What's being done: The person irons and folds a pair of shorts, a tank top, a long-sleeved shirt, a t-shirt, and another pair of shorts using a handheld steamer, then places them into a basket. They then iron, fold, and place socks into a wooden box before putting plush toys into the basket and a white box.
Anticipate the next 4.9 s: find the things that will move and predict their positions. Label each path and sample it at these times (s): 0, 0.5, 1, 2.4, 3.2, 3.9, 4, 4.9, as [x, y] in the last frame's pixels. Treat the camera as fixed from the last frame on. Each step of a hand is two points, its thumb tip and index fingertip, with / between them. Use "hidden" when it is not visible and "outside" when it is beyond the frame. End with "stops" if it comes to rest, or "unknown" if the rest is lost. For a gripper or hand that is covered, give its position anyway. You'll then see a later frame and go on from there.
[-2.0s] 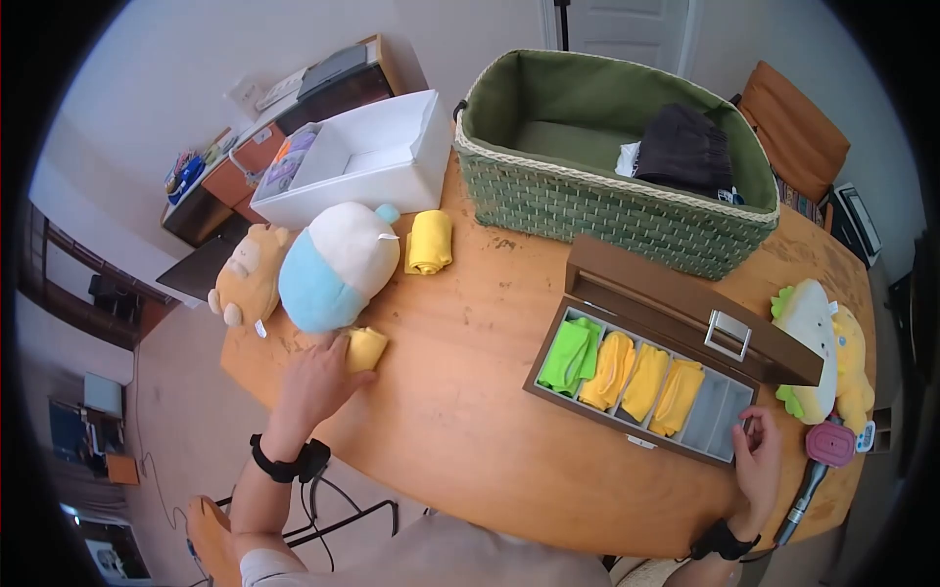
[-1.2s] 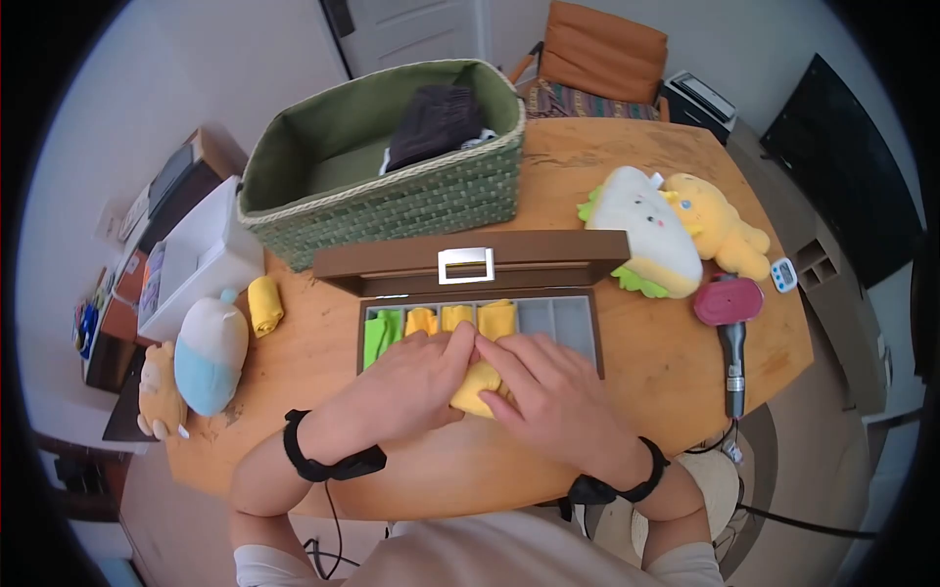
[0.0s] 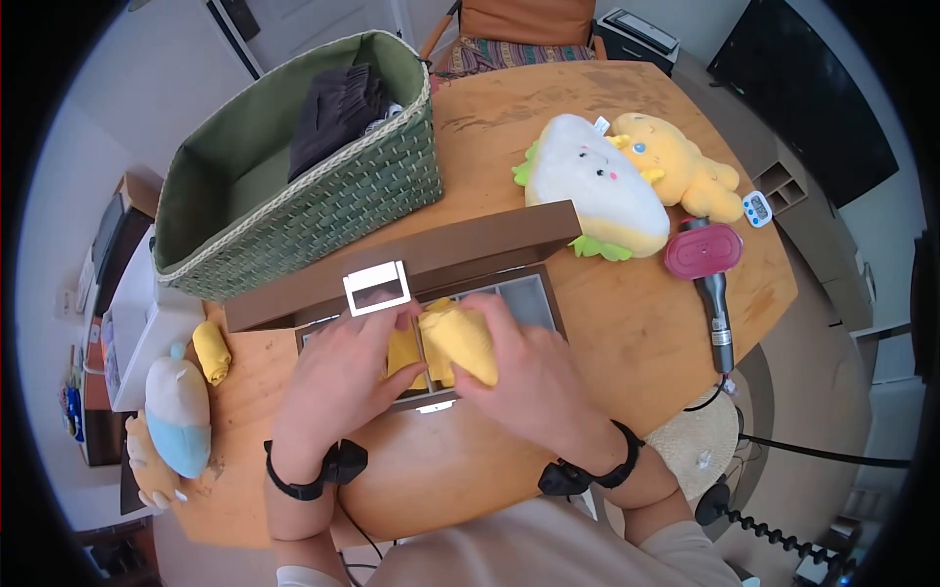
pale yellow rolled socks: [460, 342] [480, 318] [478, 318] [483, 336] stops
yellow rolled socks with lettering: [211, 352] [211, 352] [211, 352] [225, 338] [436, 463] [518, 300] [518, 297] [519, 321]
left hand: [411, 368]/[409, 322] [314, 407]/[299, 397] [286, 398]/[276, 401] [233, 355]/[205, 340] [417, 462]/[413, 436] [349, 407]/[340, 410] stops
right hand: [459, 369]/[463, 310] [480, 345]/[500, 313] [464, 330]/[491, 321] [488, 464]/[488, 447] [442, 477]/[423, 424] [514, 317]/[537, 282] [514, 317]/[537, 275] [531, 332]/[522, 316]

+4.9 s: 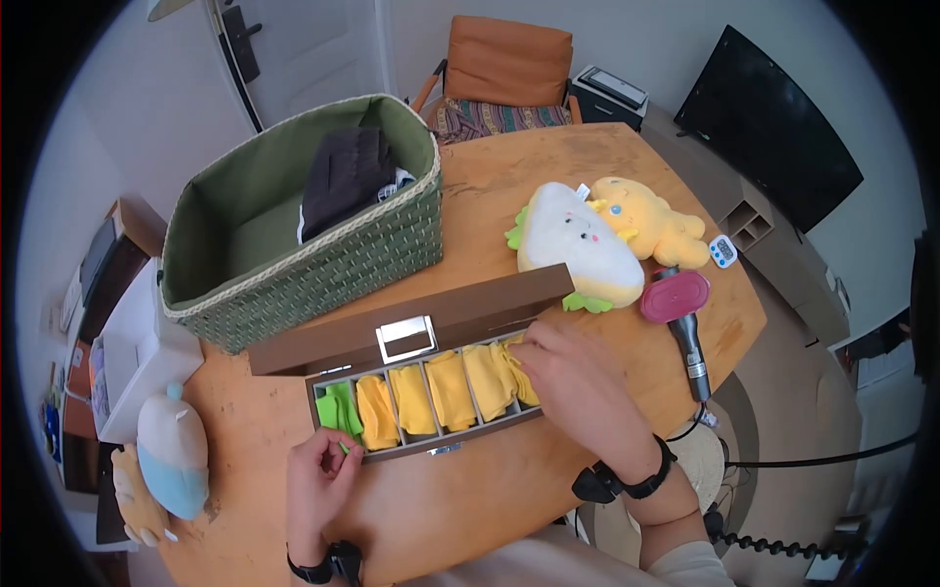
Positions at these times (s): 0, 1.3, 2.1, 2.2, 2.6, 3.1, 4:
left hand: [358, 451]/[350, 454] [325, 435]/[316, 424] [286, 388]/[252, 352] [298, 382]/[254, 340] [381, 361]/[371, 343] [420, 474]/[419, 463] [433, 460]/[433, 418]
right hand: [533, 375]/[525, 362] [447, 411]/[456, 400] [554, 321]/[570, 260] [542, 324]/[556, 263] [439, 348]/[438, 335] [480, 459]/[476, 453] [470, 451]/[460, 433]

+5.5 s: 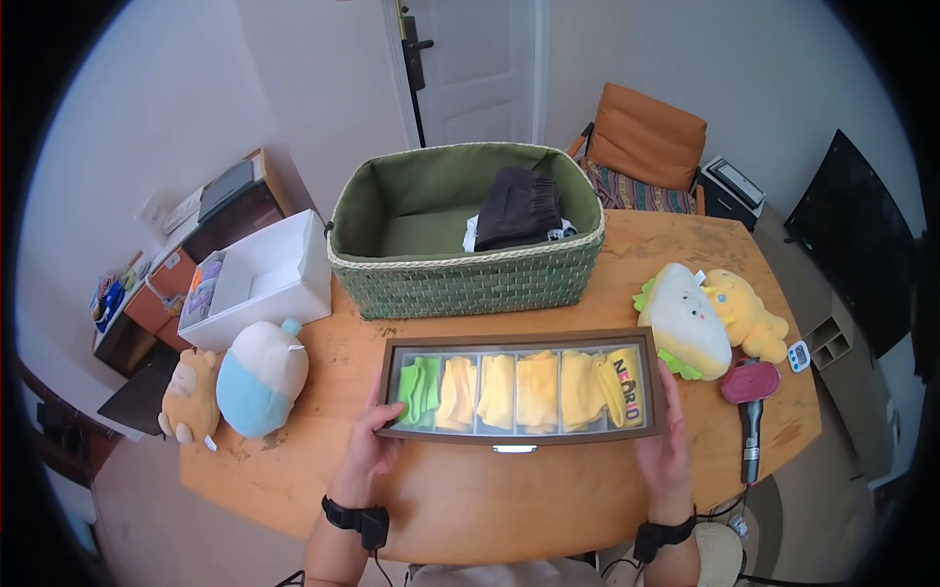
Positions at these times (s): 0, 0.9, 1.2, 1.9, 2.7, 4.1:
wooden box with glass lid: [519, 390] [718, 204] [682, 216] [655, 241] stops
left hand: [400, 410]/[394, 365] [433, 453]/[457, 405] [424, 442]/[447, 408] [426, 443]/[447, 421] [428, 451]/[448, 430] [688, 320]/[658, 301]
right hand: [661, 426]/[655, 369] [761, 196]/[740, 195] [712, 196]/[703, 207] [680, 228]/[677, 222] [458, 305]/[460, 241] [703, 346]/[723, 333]

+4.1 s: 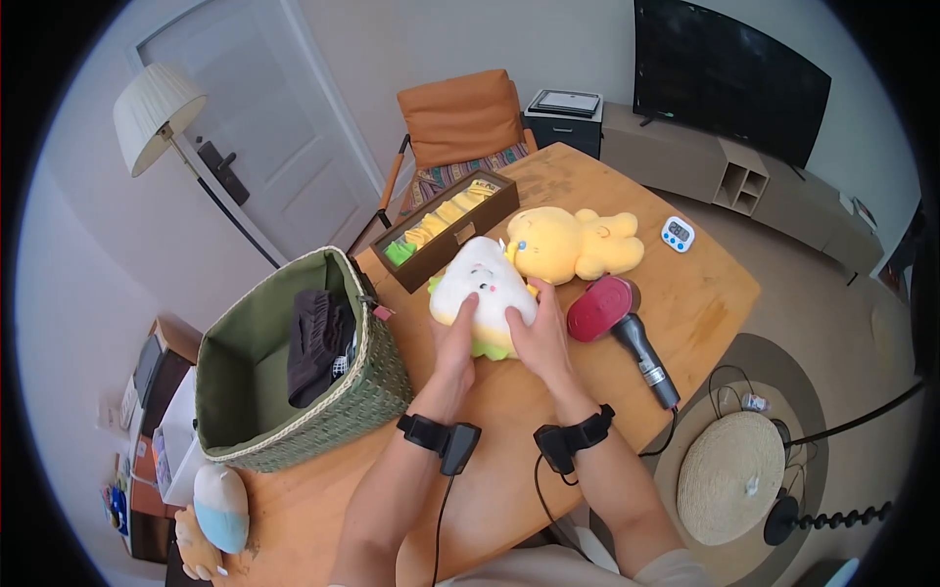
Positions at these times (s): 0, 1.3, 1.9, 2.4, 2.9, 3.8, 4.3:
sandwich plush toy: [483, 296] [189, 398] [244, 395] stops
green woven basket: [300, 362] [296, 383] [301, 399] [311, 403] stops
yellow plush toy: [571, 244] [571, 244] [571, 244] [571, 244] [571, 244] [228, 284] [157, 431]
left hand: [475, 296]/[454, 290] [203, 411]/[163, 371] [243, 405]/[240, 364] [246, 379]/[246, 351] [476, 266]/[465, 242] [213, 298]/[199, 186] [199, 438]/[161, 379]
right hand: [512, 308]/[535, 279] [293, 463]/[307, 441] [313, 487]/[317, 461] [322, 442]/[325, 433] [486, 305]/[481, 330] [493, 301]/[485, 325] [343, 447]/[344, 428]

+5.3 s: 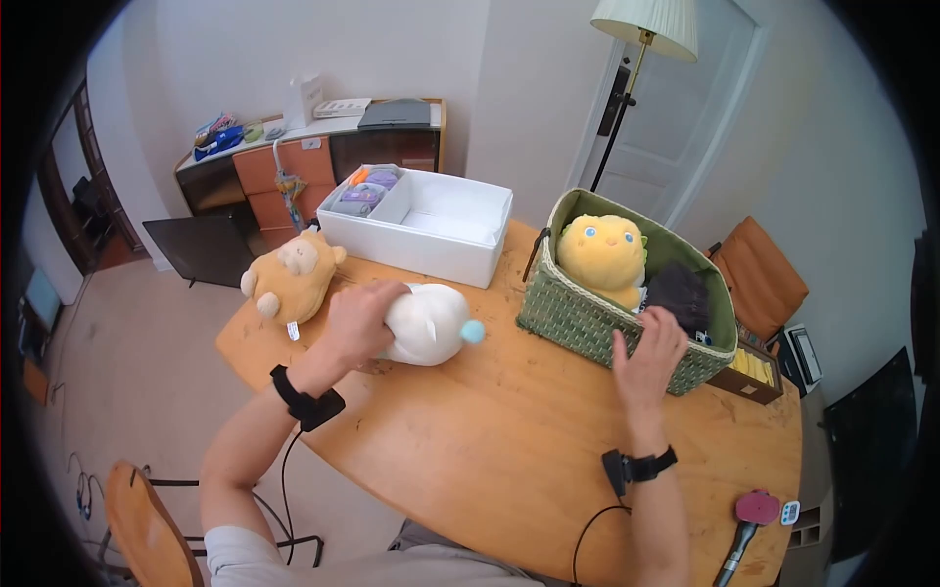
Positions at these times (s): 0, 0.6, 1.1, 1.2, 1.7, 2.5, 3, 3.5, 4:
blue and white plush toy: [417, 323] [596, 293] [550, 269] [514, 232] [463, 231] [471, 255] [471, 255] [471, 255] [508, 343]
white storage box: [417, 223] [416, 222] [406, 249] [412, 260] [409, 266] [417, 265] [427, 370] [434, 358] [429, 354]
tan hamster plush toy: [291, 279] [291, 279] [291, 279] [291, 279] [292, 283] [283, 291] [357, 278] [431, 354] [459, 383]
left hand: [393, 321]/[406, 286] [470, 267]/[468, 234] [441, 303]/[414, 282] [439, 321]/[412, 297] [303, 300]/[281, 251] [266, 285]/[261, 264] [319, 306]/[339, 211] [394, 382]/[433, 293] [418, 403]/[468, 329]
right hand: [606, 341]/[633, 322] [610, 340]/[645, 306] [562, 317]/[640, 271] [524, 277]/[599, 225] [472, 220]/[489, 176] [442, 339]/[438, 326] [438, 424]/[439, 409] [481, 465]/[479, 448] [533, 341]/[527, 319]

